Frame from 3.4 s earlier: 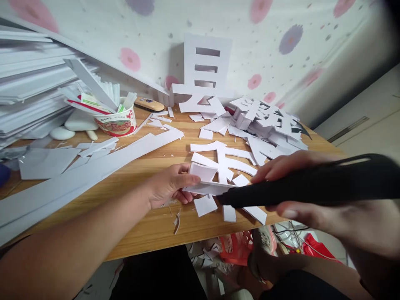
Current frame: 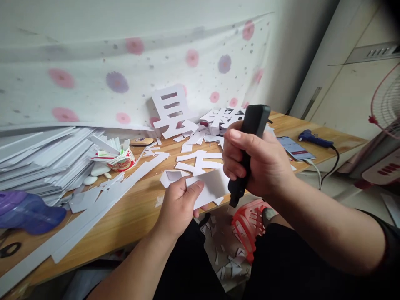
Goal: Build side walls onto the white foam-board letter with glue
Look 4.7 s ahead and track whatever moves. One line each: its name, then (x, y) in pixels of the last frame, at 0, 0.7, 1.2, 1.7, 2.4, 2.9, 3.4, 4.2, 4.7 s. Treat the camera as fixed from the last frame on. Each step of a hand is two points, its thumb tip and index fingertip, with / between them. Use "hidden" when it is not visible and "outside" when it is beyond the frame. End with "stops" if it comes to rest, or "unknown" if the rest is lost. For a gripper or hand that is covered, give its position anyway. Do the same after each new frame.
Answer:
black utility knife: (248, 154) (254, 161) (237, 164) (255, 110) (262, 132) (233, 158) (229, 159) (225, 156) (216, 178)
white foam-board wall piece: (200, 190) (213, 195) (219, 204) (220, 218) (200, 187) (206, 191) (205, 194) (210, 204) (198, 200)
left hand: (205, 181)/(206, 187) (219, 186)/(220, 195) (224, 195)/(224, 207) (219, 202)/(217, 216) (203, 182)/(203, 186) (210, 186)/(211, 190) (210, 186)/(212, 190) (214, 196)/(214, 209) (202, 192)/(203, 199)
right hand: (230, 131)/(239, 141) (233, 149)/(244, 151) (216, 153)/(229, 154) (234, 104)/(249, 105) (242, 130)/(250, 135) (214, 146)/(222, 151) (209, 149)/(218, 153) (206, 145)/(218, 148) (213, 188)/(215, 182)

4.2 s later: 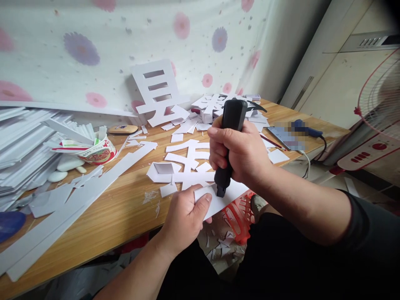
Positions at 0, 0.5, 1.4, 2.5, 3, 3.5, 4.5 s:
black utility knife: (229, 146) (214, 171) (222, 137) (220, 133) stops
blue hot glue gun: (305, 129) (305, 129) (305, 129) (305, 129) hidden hidden (213, 146)
white foam-board wall piece: (208, 201) (193, 198) (182, 174) (155, 151) (156, 146) (158, 150) (168, 155)
white foam-board strip offcut: hidden hidden (229, 151) (221, 142) (221, 142) (221, 142) hidden
left hand: (212, 192)/(212, 207) (197, 188)/(199, 196) (185, 165)/(184, 169) (154, 144)/(153, 146) (151, 146)/(150, 146) (152, 149)/(145, 151) (161, 159)/(159, 159)
right hand: (205, 132)/(220, 137) (210, 184)/(213, 176) (218, 144)/(223, 142) unknown

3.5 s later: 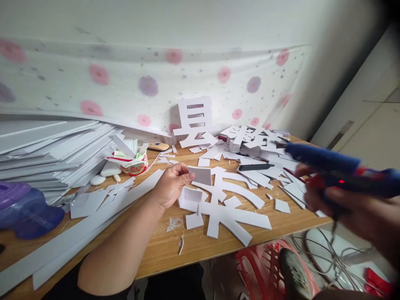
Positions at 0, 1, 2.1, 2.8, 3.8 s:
blue hot glue gun: hidden (264, 186) (264, 191) (250, 213) (250, 208)
white foam-board wall piece: (200, 176) (208, 183) (201, 173) (201, 167) (201, 169)
left hand: (196, 175)/(188, 174) (202, 186)/(198, 185) (197, 178)/(192, 175) (197, 173)/(190, 181) (195, 176)/(188, 184)

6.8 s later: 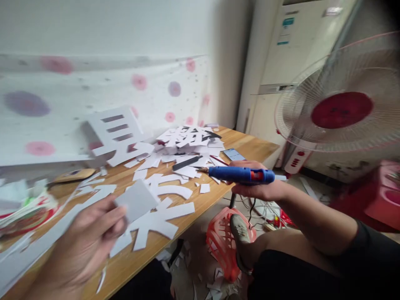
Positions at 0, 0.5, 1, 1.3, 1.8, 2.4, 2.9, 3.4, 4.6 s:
blue hot glue gun: (239, 175) (257, 136) (256, 150) stops
white foam-board wall piece: (136, 203) (127, 204) (120, 205) (114, 225) (108, 232) (104, 235) (106, 234) (104, 234) (103, 239)
right hand: (238, 192)/(235, 187) (253, 139)/(256, 139) (238, 136)/(241, 136) (128, 222)/(116, 202) (119, 224)/(113, 223) (116, 228)/(111, 233) (119, 225)/(113, 231) (117, 225)/(110, 230) (112, 231)/(109, 235)

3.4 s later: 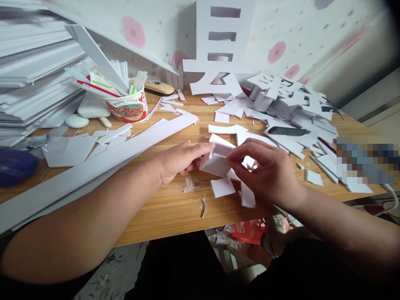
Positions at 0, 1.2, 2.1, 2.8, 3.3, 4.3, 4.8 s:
left hand: (217, 144)/(204, 165) (218, 147)/(205, 166) (219, 148)/(207, 165) (217, 146)/(209, 163) (217, 152)/(205, 167) (209, 154)/(197, 164) (209, 162)/(214, 164)
right hand: (233, 162)/(230, 164) (226, 165)/(224, 169) (225, 165)/(223, 169) (228, 164)/(226, 168) (226, 168)/(223, 171) (255, 181)/(246, 174) (273, 181)/(258, 173)

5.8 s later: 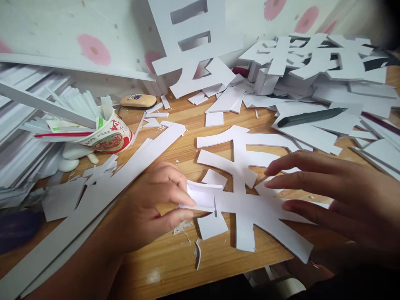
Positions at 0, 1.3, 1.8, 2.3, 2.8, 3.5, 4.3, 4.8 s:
white foam-board wall piece: (198, 208) (191, 215) (190, 215) (191, 216) (190, 214) (188, 215) (189, 214) (198, 213)
white foam-board letter with partial side walls: (241, 182) (239, 202) (233, 203) (233, 204) (232, 203) (231, 203) (234, 201) (241, 203)
left hand: (186, 203)/(191, 207) (190, 197)/(192, 186) (190, 193)/(189, 187) stops
right hand: (288, 202)/(265, 189) (194, 214)/(202, 211) (193, 212)/(203, 219) (195, 210)/(206, 220) (197, 210)/(207, 218) (194, 208)/(203, 215) (193, 208)/(200, 213) (209, 210)/(210, 189)

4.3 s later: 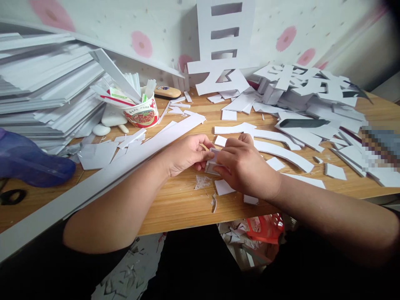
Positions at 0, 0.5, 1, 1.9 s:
white foam-board wall piece: (212, 168) (220, 168) (221, 167) (231, 226)
white foam-board letter with partial side walls: (249, 158) (253, 162) (258, 158) (261, 197)
left hand: (218, 154)/(213, 152) (218, 152)/(213, 152) (225, 149)/(215, 156) (231, 212)/(219, 205)
right hand: (217, 163)/(221, 169) (238, 152)/(236, 145) (280, 192)/(266, 173) (287, 202)/(266, 190)

